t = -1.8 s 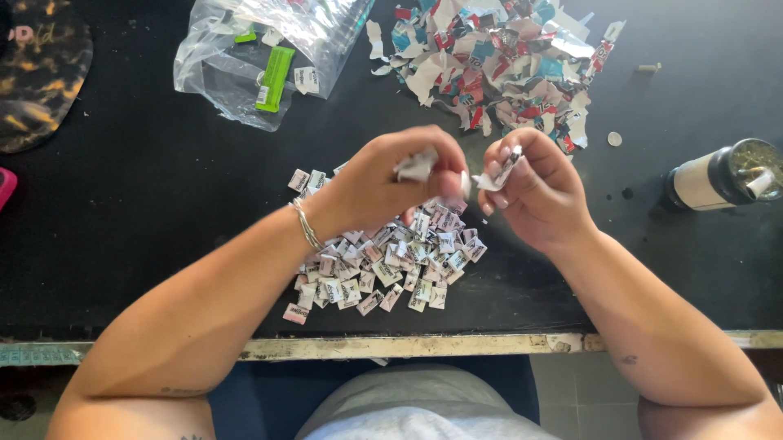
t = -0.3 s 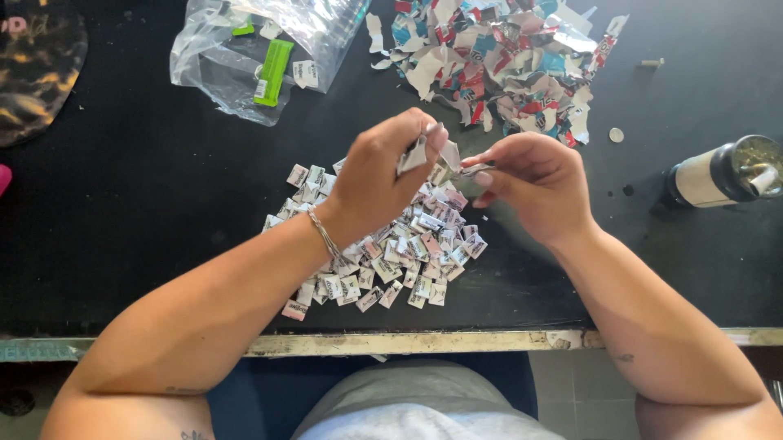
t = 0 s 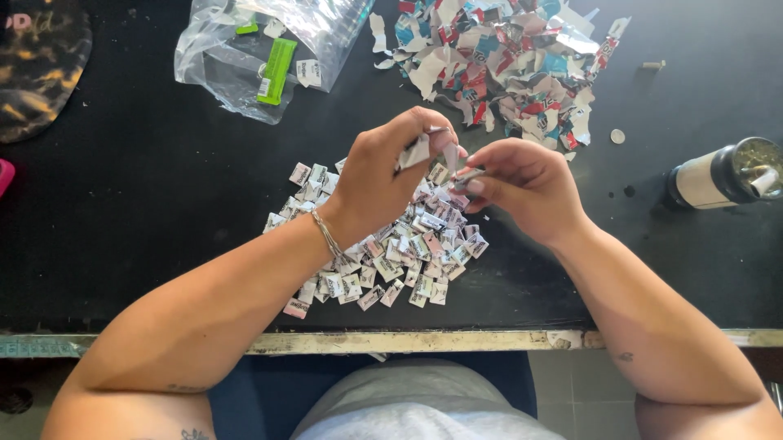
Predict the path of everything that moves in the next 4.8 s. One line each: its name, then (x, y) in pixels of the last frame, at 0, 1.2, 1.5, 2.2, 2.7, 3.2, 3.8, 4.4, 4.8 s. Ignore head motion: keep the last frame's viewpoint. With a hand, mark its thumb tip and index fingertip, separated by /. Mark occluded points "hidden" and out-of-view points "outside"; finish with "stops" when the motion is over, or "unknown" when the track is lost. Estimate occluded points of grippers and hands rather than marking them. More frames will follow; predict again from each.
green Topline gum pack: (276, 72) (276, 72) (276, 72) (276, 72) (276, 72) (276, 72) (283, 69) (289, 66) (294, 61)
torn gum wrapper with white inside: (455, 166) (457, 183) (448, 182) (458, 185) (432, 156) (447, 56) hidden hidden hidden
small white wrapped gum piece: hidden hidden hidden hidden (485, 171) (432, 223) hidden hidden hidden
left hand: (442, 136)/(443, 142) (460, 184)/(468, 183) (468, 192)/(470, 178) (447, 197)/(463, 187) (446, 157)/(443, 161) (466, 44)/(436, 55) outside (284, 80)/(277, 35) (274, 72)/(284, 41)
right hand: (467, 186)/(466, 166) (477, 183)/(478, 162) (473, 186)/(475, 163) (460, 209)/(468, 163) (505, 178)/(468, 149) (433, 238)/(440, 211) (449, 217)/(448, 210) (453, 206)/(455, 207) (465, 175)/(461, 167)

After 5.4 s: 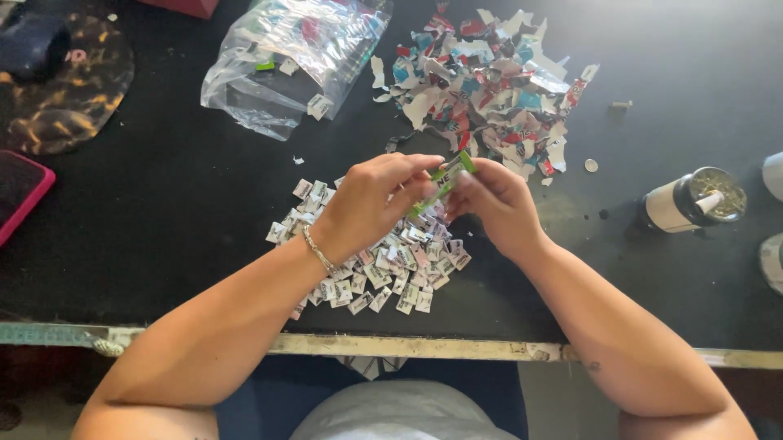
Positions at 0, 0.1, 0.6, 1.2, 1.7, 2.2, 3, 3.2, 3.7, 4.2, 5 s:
green Topline gum pack: (443, 183) (448, 180) (448, 168) (448, 195) (438, 207) (438, 208) (436, 214) (447, 204) (453, 188) (454, 205) (450, 198)
left hand: (430, 187)/(439, 161) (432, 202)/(438, 167) (413, 161)/(416, 158) (411, 180)/(412, 186) (426, 191)/(428, 197) (415, 175)/(415, 180) (410, 162)/(409, 158) (419, 114)/(428, 109) (438, 183)/(434, 175) (433, 202)/(440, 197) (434, 164)/(430, 178)
right hand: (461, 177)/(448, 168) (474, 169)/(454, 163) (482, 164)/(463, 174) (443, 199)/(453, 156) (436, 214)/(439, 207) (429, 223)/(426, 187) (433, 213)/(430, 202) (437, 210)/(441, 194) (454, 192)/(443, 183) (454, 209)/(443, 204) (451, 206)/(448, 177)

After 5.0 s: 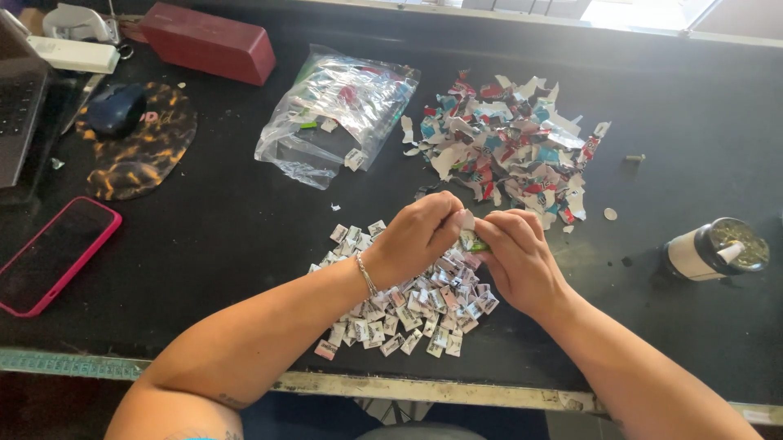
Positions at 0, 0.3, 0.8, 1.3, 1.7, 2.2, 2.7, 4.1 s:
green Topline gum pack: (477, 244) (483, 248) (492, 223) (504, 213) (492, 218) (483, 227) (487, 222) (505, 223)
left hand: (462, 213)/(458, 225) (446, 191)/(454, 209) (453, 206)/(450, 215) (366, 173)/(360, 163) (448, 158)/(457, 140) (334, 208)/(335, 197) (452, 155)/(454, 154) (491, 183)/(486, 197)
right hand: (478, 251)/(475, 225) (487, 242)/(483, 220) (482, 226)/(488, 203) (491, 223)/(501, 199) (479, 227)/(490, 203) (472, 239)/(481, 211) (478, 231)/(483, 203) (490, 218)/(506, 226)

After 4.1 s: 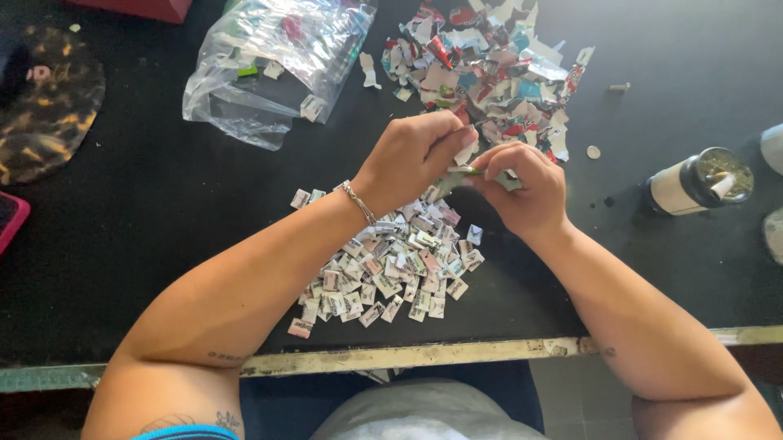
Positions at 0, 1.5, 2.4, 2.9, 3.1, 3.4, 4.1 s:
green Topline gum pack: (487, 175) (484, 163) (482, 172) (474, 192) (466, 191) (465, 206) (454, 200)
left hand: (470, 130)/(464, 147) (469, 152)/(469, 162) (448, 129)/(448, 141) (449, 190)/(457, 182) (443, 185)/(448, 182) (449, 208)/(455, 197) (430, 207)/(428, 196)
right hand: (469, 170)/(488, 178) (475, 164)/(487, 167) (490, 187)/(502, 196) (481, 197)/(487, 219) (473, 198)/(475, 212) (463, 216)/(480, 237) (465, 203)/(451, 215)

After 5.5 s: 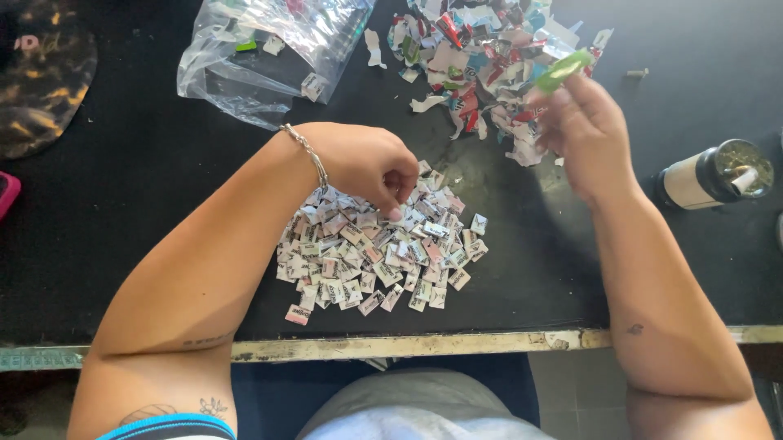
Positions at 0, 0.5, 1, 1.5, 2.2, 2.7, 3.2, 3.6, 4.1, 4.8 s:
red Topline gum pack: hidden hidden hidden (404, 100) (461, 142) (497, 170) (485, 174) (498, 165) (502, 156) (517, 150)
left hand: (398, 217)/(392, 203) (271, 66)/(265, 62) (253, 38)/(262, 53) (405, 51)/(400, 57) (493, 153)/(489, 157) (496, 141)/(487, 164) (398, 61)/(412, 38) (491, 152)/(467, 147) (481, 143)/(481, 143) (475, 120)/(477, 139)
right hand: (556, 92)/(539, 77) (550, 101)/(552, 71) (513, 134)/(500, 129) (499, 151)/(489, 123) (489, 166)/(491, 184) (494, 174)/(490, 169) (497, 191)/(471, 155) (485, 171)/(484, 142) (478, 159)/(494, 131) (518, 137)/(516, 146)

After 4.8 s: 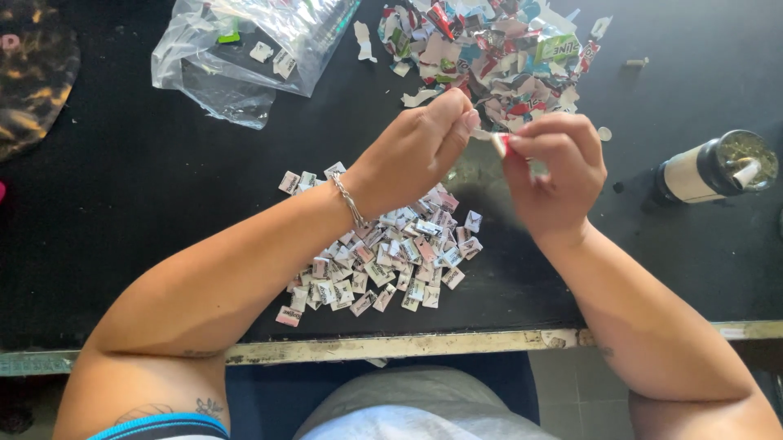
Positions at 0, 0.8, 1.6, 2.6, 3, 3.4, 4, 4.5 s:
red Topline gum pack: (509, 145) (499, 137) (479, 141) (495, 172) (471, 182) (465, 166) (470, 181) (459, 170)
left hand: (465, 115)/(468, 134) (474, 145)/(466, 137) (461, 123)/(463, 137) (422, 178)/(425, 177) (456, 159)/(450, 168) (455, 149)/(443, 156) (411, 178)/(405, 176) (449, 179)/(458, 160)
right hand: (509, 132)/(508, 141) (490, 142)/(475, 153) (474, 152)/(466, 168) (489, 202)/(513, 239) (478, 212)/(479, 234) (468, 193)/(483, 209) (485, 205)/(473, 209) (465, 189)/(466, 218)

